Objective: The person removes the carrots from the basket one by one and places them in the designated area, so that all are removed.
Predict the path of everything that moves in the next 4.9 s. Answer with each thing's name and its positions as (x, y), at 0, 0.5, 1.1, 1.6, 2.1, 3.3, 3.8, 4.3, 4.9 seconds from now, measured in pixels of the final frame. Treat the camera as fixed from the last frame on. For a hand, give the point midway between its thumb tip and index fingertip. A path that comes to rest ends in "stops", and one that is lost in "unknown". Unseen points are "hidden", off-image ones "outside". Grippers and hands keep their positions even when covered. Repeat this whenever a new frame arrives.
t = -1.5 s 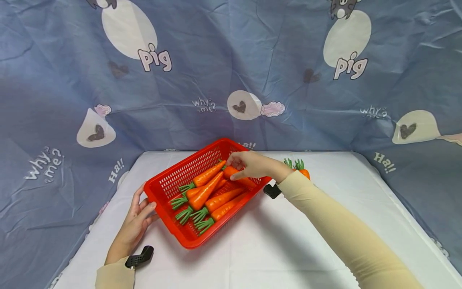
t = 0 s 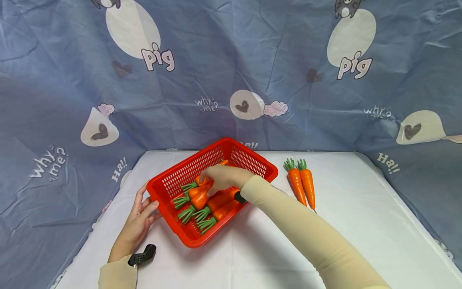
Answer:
orange toy carrot with green top: (204, 193) (204, 192) (204, 193) (206, 194) (206, 195) (214, 182) (221, 176) (226, 171) (230, 169)
right hand: (199, 190) (200, 194) (202, 195) (201, 194) (202, 195) (211, 182) (217, 176) (222, 170) (225, 167)

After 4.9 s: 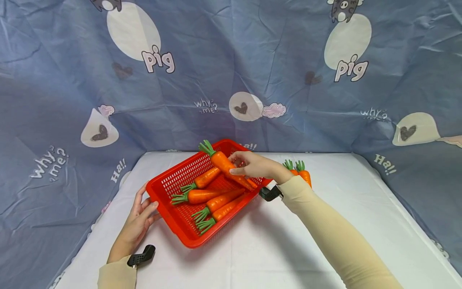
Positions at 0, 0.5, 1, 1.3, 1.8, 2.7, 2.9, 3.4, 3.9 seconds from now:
orange toy carrot with green top: (230, 169) (235, 167) (240, 165) (246, 164) (254, 162) (272, 163) (276, 163) (289, 167) (298, 169)
right hand: (224, 168) (229, 167) (235, 164) (241, 161) (249, 162) (267, 161) (272, 163) (283, 165) (293, 168)

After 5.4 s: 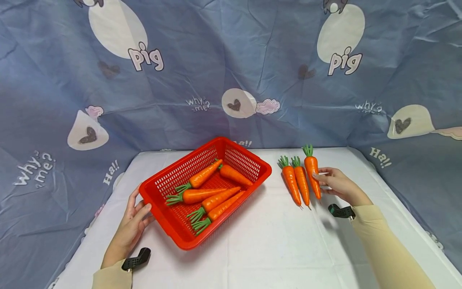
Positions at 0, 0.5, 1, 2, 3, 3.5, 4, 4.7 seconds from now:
right hand: (309, 172) (311, 177) (310, 180) (311, 181) (312, 180) (310, 178) (313, 174) (298, 158)

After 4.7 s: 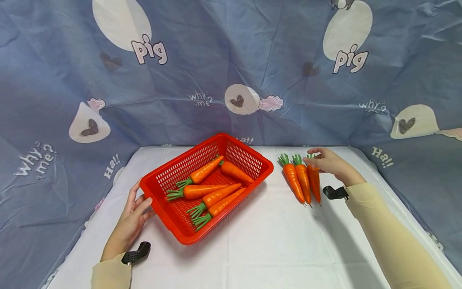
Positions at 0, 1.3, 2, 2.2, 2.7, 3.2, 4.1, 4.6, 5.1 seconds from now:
right hand: (300, 157) (237, 152) (225, 161) (225, 164) (226, 170) (230, 174) (228, 169) (228, 170) (226, 166)

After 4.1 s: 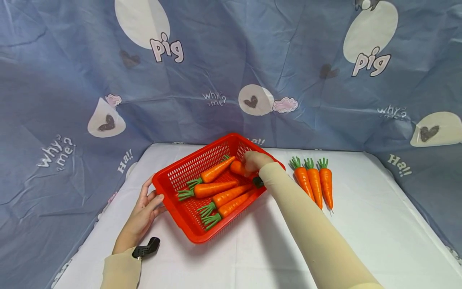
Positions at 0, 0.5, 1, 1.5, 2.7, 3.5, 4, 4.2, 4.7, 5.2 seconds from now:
orange toy carrot with green top: (244, 171) (244, 170) (243, 167) (246, 167) (260, 161) (266, 159) (270, 156) (272, 155) (284, 151) (293, 149)
right hand: (239, 170) (239, 171) (237, 167) (241, 167) (253, 160) (261, 157) (264, 155) (266, 154) (276, 149) (285, 147)

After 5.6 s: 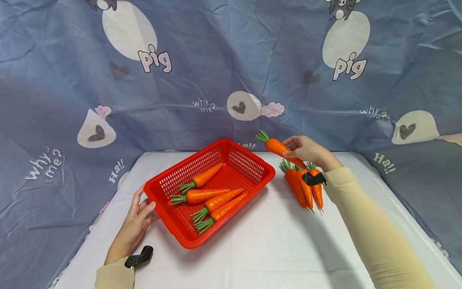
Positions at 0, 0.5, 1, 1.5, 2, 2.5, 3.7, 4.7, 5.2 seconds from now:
orange toy carrot with green top: (284, 152) (291, 155) (300, 158) (306, 162) (314, 167) (323, 171) (337, 180) (332, 188) (330, 190)
right hand: (278, 150) (284, 153) (294, 156) (301, 160) (309, 165) (318, 169) (333, 178) (330, 186) (328, 191)

